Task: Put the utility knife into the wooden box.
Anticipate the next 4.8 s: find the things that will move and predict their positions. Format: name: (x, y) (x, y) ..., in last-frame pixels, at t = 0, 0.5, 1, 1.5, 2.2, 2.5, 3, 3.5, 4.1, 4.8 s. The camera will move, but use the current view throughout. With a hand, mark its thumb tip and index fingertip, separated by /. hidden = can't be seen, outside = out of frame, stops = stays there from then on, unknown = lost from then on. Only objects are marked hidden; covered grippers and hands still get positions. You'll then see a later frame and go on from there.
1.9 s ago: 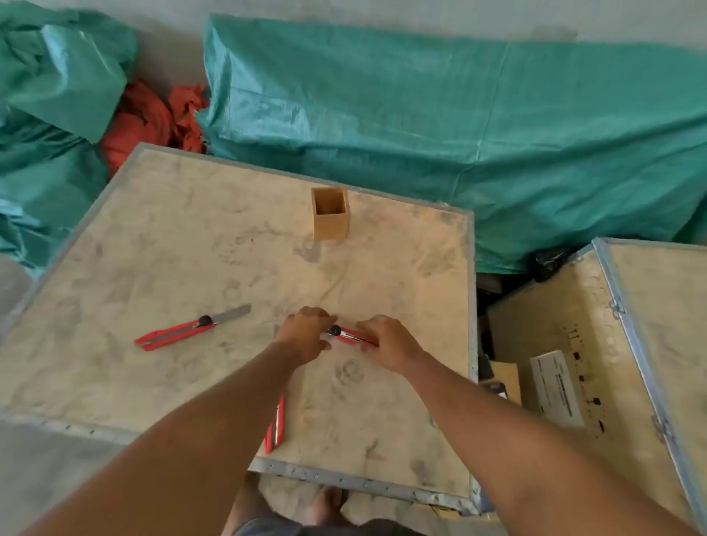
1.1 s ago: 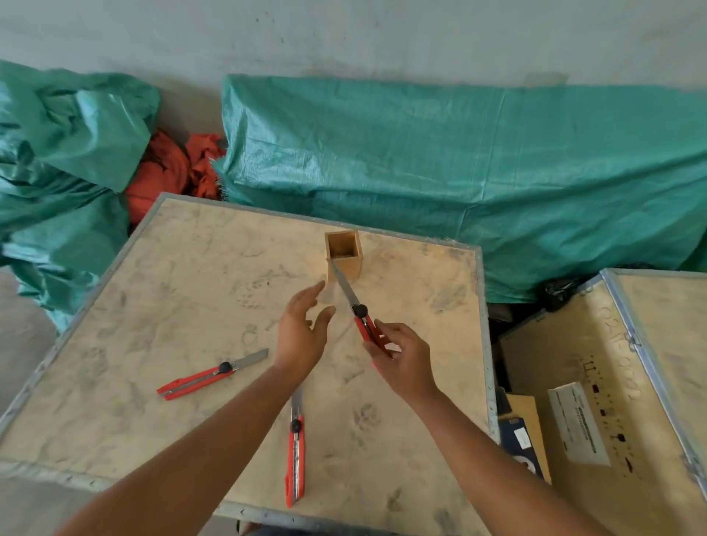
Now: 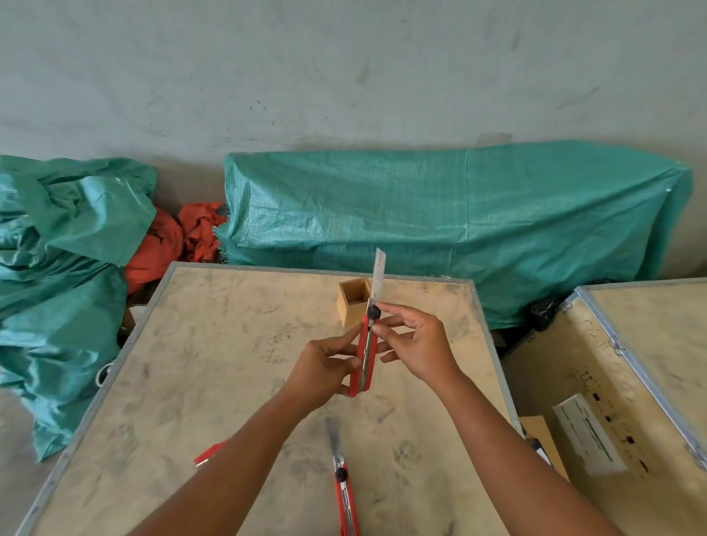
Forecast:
red utility knife: (369, 335) (363, 334) (367, 328) (369, 319) (368, 315) (373, 313) (374, 306) (378, 257) (365, 287) (366, 286)
left hand: (357, 361)/(366, 328) (353, 351)/(358, 324) (362, 359)/(366, 320) (363, 350)/(367, 311) (361, 348)/(368, 310) (365, 348)/(372, 308) (363, 339)/(372, 302) (359, 294)/(345, 266) (353, 316)/(350, 280) (349, 328)/(340, 296)
right hand: (377, 327)/(377, 303) (373, 340)/(367, 326) (376, 339)/(370, 323) (374, 344)/(365, 326) (369, 344)/(368, 328) (373, 343)/(371, 326) (381, 319)/(375, 301) (384, 268)/(379, 253) (374, 291)/(369, 278) (372, 314)/(369, 302)

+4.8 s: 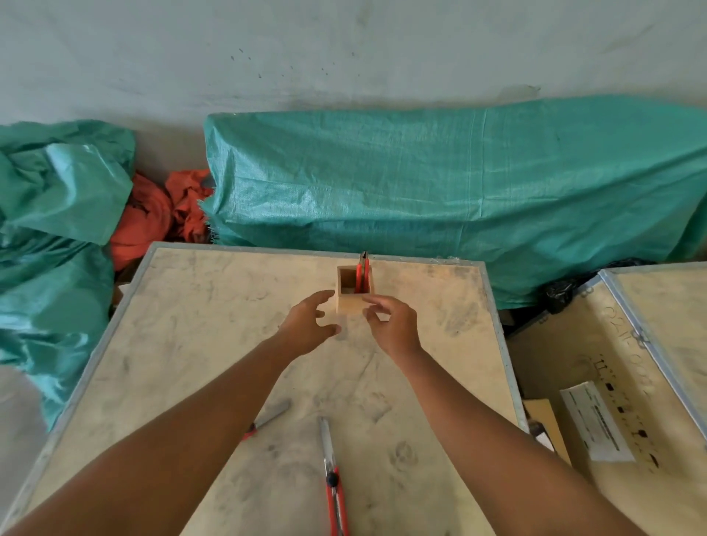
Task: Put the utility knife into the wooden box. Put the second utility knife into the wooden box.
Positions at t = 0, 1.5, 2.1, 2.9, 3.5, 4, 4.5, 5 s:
red utility knife: (335, 494) (330, 431) (325, 349) (326, 325) (331, 320) (333, 317) (339, 319) (371, 274)
left hand: (341, 329)/(331, 291) (327, 498)/(325, 440) (311, 397)/(318, 350) (317, 370)/(317, 324) (318, 359)/(321, 317) (320, 356)/(323, 314) (326, 358)/(331, 316) (340, 300)/(334, 277)
right hand: (367, 313)/(365, 298) (335, 430)/(331, 414) (326, 351)/(322, 332) (336, 371)/(328, 351) (330, 369)/(329, 346) (331, 364)/(328, 330) (343, 341)/(340, 321) (378, 279)/(370, 260)

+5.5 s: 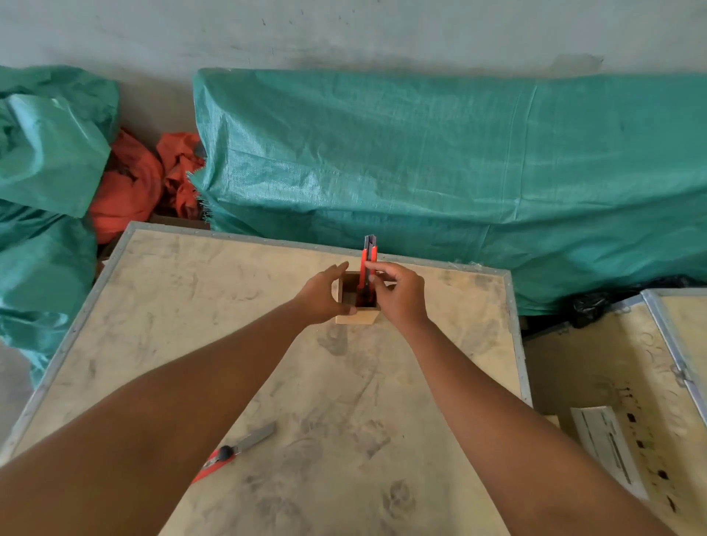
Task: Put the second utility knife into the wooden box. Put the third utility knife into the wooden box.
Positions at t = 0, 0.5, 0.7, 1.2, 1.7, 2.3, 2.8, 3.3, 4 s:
red utility knife: (367, 274) (355, 288) stops
red utility knife: (215, 461) (215, 461) (215, 461) (215, 461) (215, 461) (211, 472) (229, 462) (313, 447) (307, 409)
left hand: (357, 315)/(344, 265) (356, 317)/(343, 269) (354, 318)/(342, 270) (313, 339)/(308, 312) (187, 462)/(185, 424) (172, 513)/(190, 485) (200, 511)/(214, 469) (298, 490)/(302, 427) (292, 431)/(296, 376)
right hand: (374, 277)/(367, 263) (374, 295)/(368, 272) (373, 301)/(370, 278) (349, 333)/(349, 310) (215, 464)/(227, 437) (219, 473)/(224, 452) (238, 453)/(247, 429) (319, 435)/(316, 406) (319, 449)/(313, 425)

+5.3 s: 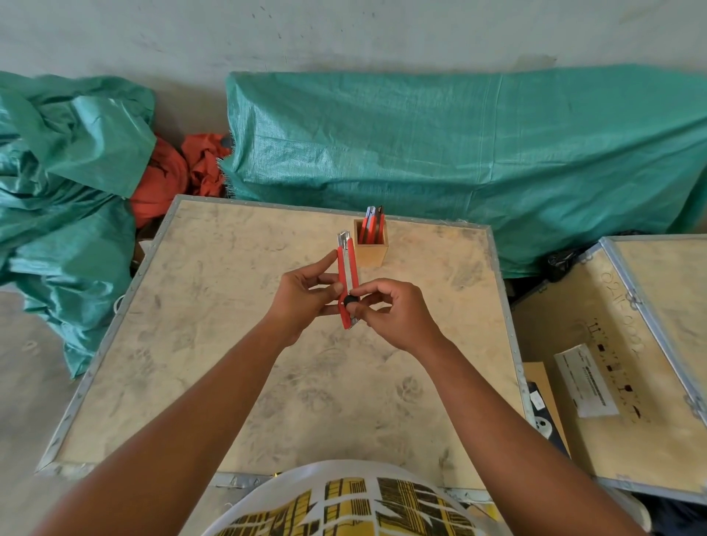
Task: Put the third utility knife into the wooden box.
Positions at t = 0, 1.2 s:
red utility knife: (348, 280) (366, 231)
left hand: (340, 288)/(338, 255) (358, 237)/(365, 211)
right hand: (351, 306)/(352, 292) (374, 241)/(370, 227)

